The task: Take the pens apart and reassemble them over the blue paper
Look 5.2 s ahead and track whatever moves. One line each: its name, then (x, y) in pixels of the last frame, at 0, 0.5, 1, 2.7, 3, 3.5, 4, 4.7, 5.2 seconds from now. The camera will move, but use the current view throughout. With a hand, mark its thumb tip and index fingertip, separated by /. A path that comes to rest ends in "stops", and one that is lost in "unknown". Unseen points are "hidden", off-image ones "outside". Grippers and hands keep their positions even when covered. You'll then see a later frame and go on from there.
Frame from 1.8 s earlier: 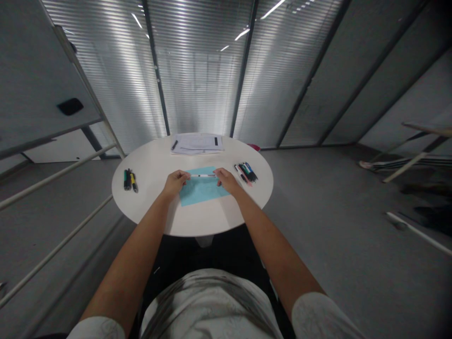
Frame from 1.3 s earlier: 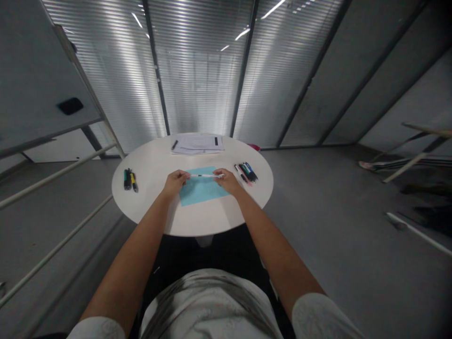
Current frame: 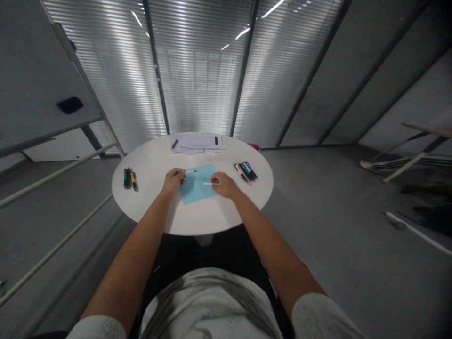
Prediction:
white pen front barrel: (189, 171) (194, 176) (190, 172) hidden (196, 182) stops
thin black pen refill: (195, 171) (200, 176) (201, 172) (202, 177) stops
right hand: (214, 186)/(211, 183) (210, 180)/(210, 178) (216, 173)/(214, 178) (214, 181)/(211, 178) (230, 169)/(228, 169) (228, 171)/(225, 171) (213, 184)/(211, 181) (213, 179)/(212, 178) (213, 180)/(214, 176)

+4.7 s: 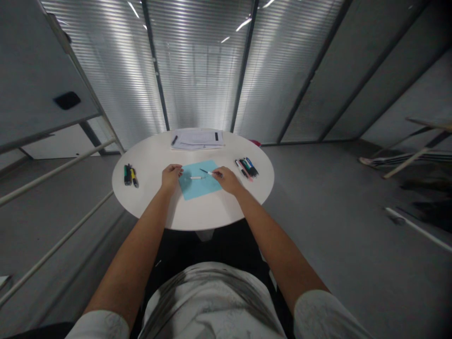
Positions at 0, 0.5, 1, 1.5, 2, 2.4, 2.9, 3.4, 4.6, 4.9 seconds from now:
thin black pen refill: (204, 170) (204, 172) (205, 163) (196, 170) (186, 165) (189, 166) (191, 167) (194, 169) (230, 156) (215, 162)
left hand: (181, 169)/(181, 167) (182, 169)/(182, 168) (187, 173)/(189, 170) (201, 175)/(201, 177) (196, 168)/(197, 168) (197, 169)/(199, 169) (198, 171)/(201, 170) (202, 175)/(204, 175) (194, 178)/(196, 173) (195, 179)/(197, 177)
right hand: (214, 175)/(213, 174) (214, 176)/(215, 172) (217, 172)/(217, 170) (209, 177)/(208, 175) (208, 178)/(204, 169) (208, 177)/(206, 171) (208, 178)/(209, 175) (208, 176)/(210, 173) (228, 163)/(225, 163) (217, 168)/(216, 170)

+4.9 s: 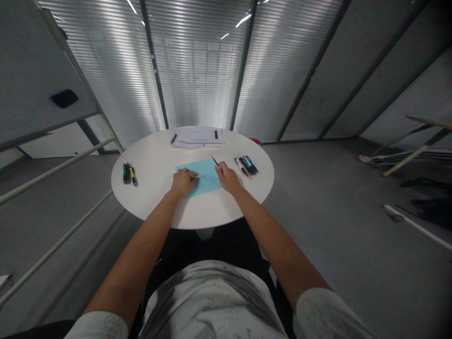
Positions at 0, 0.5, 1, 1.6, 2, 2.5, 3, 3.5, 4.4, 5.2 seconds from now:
white pen front barrel: (198, 176) (200, 176) (194, 170) (195, 169) (194, 169) (191, 167) (190, 168) (193, 170) stops
thin black pen refill: (215, 161) (211, 164) (203, 169) (206, 169) (205, 170) (204, 170) (204, 171) (204, 174) hidden hidden
left hand: (195, 178)/(198, 176) (197, 177)/(198, 175) (197, 169)/(198, 169) (194, 168)/(197, 168) (193, 168)/(196, 169) (197, 170)/(197, 170) (196, 168)/(196, 170) (200, 172)/(199, 175) stops
right hand: (217, 167)/(216, 169) (213, 171)/(212, 165) (210, 175)/(206, 168) (211, 174)/(205, 167) (211, 175)/(205, 167) (211, 177)/(203, 168) stops

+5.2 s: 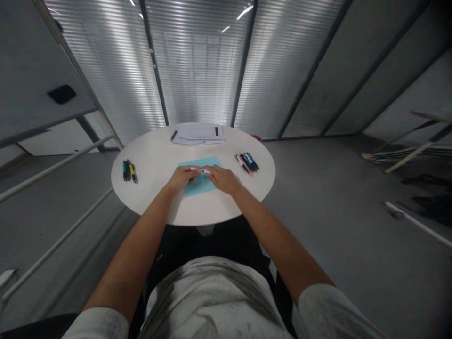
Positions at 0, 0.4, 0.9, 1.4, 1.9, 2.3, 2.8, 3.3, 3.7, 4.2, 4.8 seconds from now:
right hand: (207, 175)/(204, 168) (208, 175)/(206, 170) (209, 173)/(208, 168) (213, 172)/(214, 168) (216, 164)/(217, 171) (217, 161)/(219, 171) (217, 163)/(219, 170) (217, 162)/(219, 170) (218, 161)/(220, 171) (217, 162)/(219, 170) (217, 162)/(222, 175)

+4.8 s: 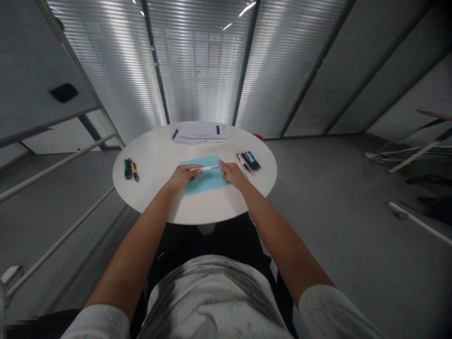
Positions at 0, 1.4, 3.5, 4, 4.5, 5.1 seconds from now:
white pen front barrel: (197, 169) (217, 167) (217, 165) (222, 166) (224, 168) (227, 168)
white pen rear barrel: (211, 168) (227, 157) (222, 158) (237, 155) (228, 155) (229, 154)
left hand: (202, 171)/(203, 168) (198, 166)/(201, 167) (194, 163)/(191, 171) stops
right hand: (219, 160)/(224, 173) (234, 147)/(231, 154) (214, 165)/(214, 168) (224, 158)/(224, 162) (222, 158)/(228, 149) (225, 160)/(230, 150)

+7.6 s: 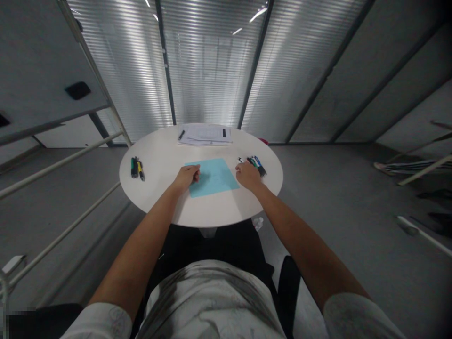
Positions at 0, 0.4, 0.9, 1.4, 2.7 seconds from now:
yellow and black pen: (140, 168) (140, 168) (140, 168) (140, 168) (153, 164)
left hand: (200, 166)/(198, 173) (197, 166)/(195, 171) (176, 169)/(167, 164) (174, 167)/(166, 163) (165, 171)/(158, 167)
right hand: (240, 171)/(237, 170) (228, 175)/(224, 173) stops

